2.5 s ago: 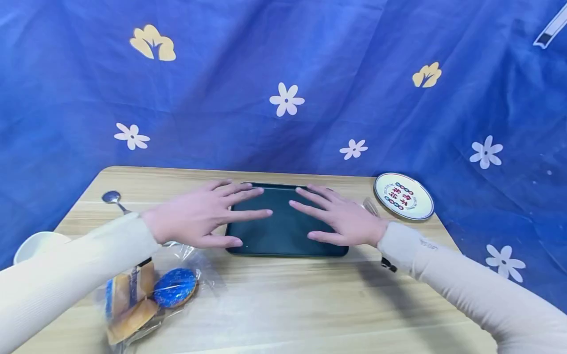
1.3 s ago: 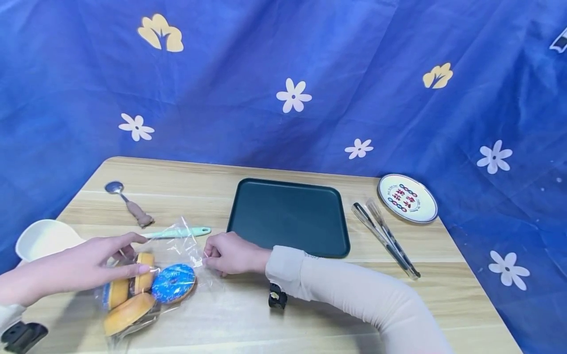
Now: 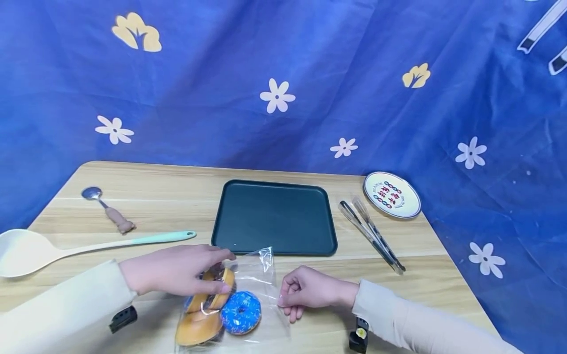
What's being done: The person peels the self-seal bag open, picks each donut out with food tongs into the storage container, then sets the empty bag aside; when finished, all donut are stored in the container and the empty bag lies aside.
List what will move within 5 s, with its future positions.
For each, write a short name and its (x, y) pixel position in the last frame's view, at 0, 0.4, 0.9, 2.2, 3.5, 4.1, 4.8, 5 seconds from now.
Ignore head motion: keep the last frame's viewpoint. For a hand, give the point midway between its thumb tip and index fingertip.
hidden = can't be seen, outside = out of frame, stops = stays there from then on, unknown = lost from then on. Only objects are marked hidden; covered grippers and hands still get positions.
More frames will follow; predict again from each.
clear plastic self-seal bag: (233, 305) (236, 306) (238, 306) (238, 308) (246, 306) stops
left hand: (218, 276) (224, 276) (232, 263) (233, 266) (234, 260) (235, 277) (226, 286) (225, 285)
right hand: (265, 308) (269, 294) (251, 252) (265, 253) (284, 279) (284, 277) (285, 273) (280, 277)

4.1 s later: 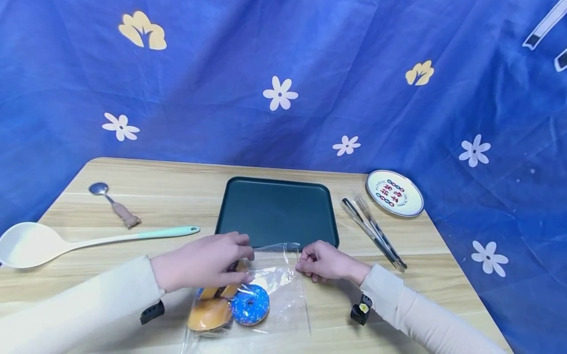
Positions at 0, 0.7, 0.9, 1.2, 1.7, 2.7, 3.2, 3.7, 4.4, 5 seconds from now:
chocolate sprinkled donut: (210, 315) (210, 315) (210, 315) (210, 315) (210, 315) (210, 310) (211, 303) stops
left hand: (237, 271) (229, 280) (228, 279) (229, 278) (229, 278) (227, 270) (228, 265) stops
right hand: (285, 273) (287, 269) (281, 272) (272, 282) (272, 284) (271, 284) (271, 283) (283, 274) (356, 220) (358, 230)

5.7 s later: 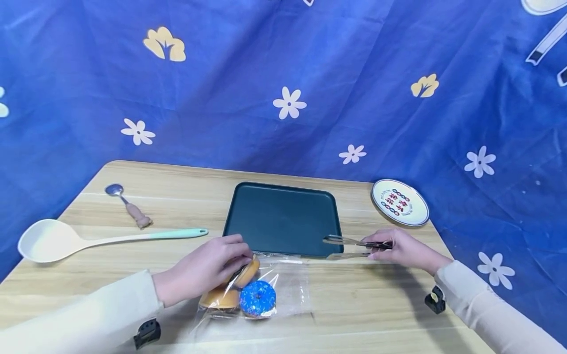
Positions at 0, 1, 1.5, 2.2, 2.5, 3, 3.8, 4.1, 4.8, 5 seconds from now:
metal food tongs: (359, 247) (310, 281) (298, 286) (299, 284) (315, 278) (349, 266) (337, 213) (309, 203) (288, 200) (288, 200)
blue frosted donut: (258, 298) (258, 298) (258, 298) (260, 298) (274, 290) (307, 275) (297, 209) (273, 201) (257, 195) (256, 195)
right hand: (350, 252) (305, 280) (295, 286) (298, 285) (312, 278) (346, 270) (332, 218) (305, 209) (282, 205) (282, 206)

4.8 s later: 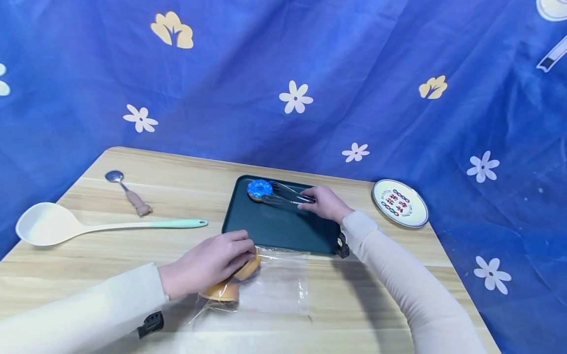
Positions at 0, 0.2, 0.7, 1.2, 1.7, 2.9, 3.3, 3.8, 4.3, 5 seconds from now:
metal food tongs: (291, 196) (290, 195) (301, 198) (334, 226) (345, 253) (293, 258) (287, 259) (292, 260) stops
right hand: (284, 200) (284, 201) (294, 203) (327, 229) (341, 259) (291, 262) (284, 263) (291, 263) stops

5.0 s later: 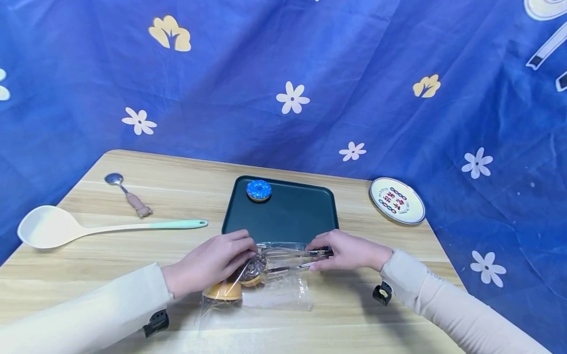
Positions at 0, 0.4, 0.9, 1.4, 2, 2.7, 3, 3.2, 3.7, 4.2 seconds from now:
metal food tongs: (291, 259) (293, 259) (305, 257) (338, 251) (359, 224) (331, 208) (331, 209) (331, 208) (340, 214) (344, 238)
chocolate sprinkled donut: (251, 270) (253, 271) (263, 268) (295, 257) (320, 216) (303, 197) stops
right hand: (292, 263) (292, 262) (303, 258) (333, 255) (357, 230) (327, 215) (327, 216) (326, 215) (333, 220) (337, 243)

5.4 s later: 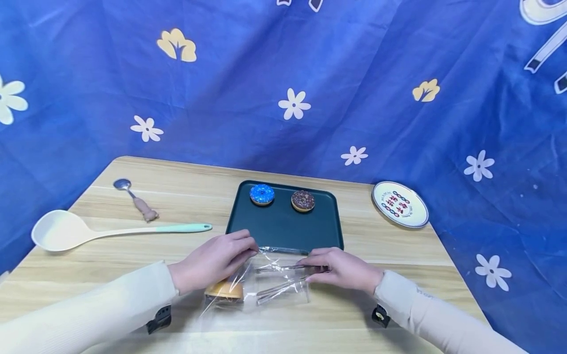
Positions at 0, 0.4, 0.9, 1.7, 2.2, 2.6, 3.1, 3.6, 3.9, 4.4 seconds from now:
clear plastic self-seal bag: (257, 278) (258, 276) (259, 275) (257, 275) (257, 276) (258, 275) (263, 278) (266, 278) stops
metal food tongs: (289, 277) (292, 269) (282, 275) (279, 276) (276, 277) (279, 279) (286, 280) (295, 278) (299, 278) (303, 275)
chocolate sprinkled donut: (224, 292) (224, 292) (224, 292) (226, 287) (227, 286) (230, 285) (237, 284) (245, 282) stops
right hand: (285, 276) (287, 269) (281, 275) (276, 277) (274, 277) (277, 280) (285, 282) (293, 280) (298, 280) (303, 278)

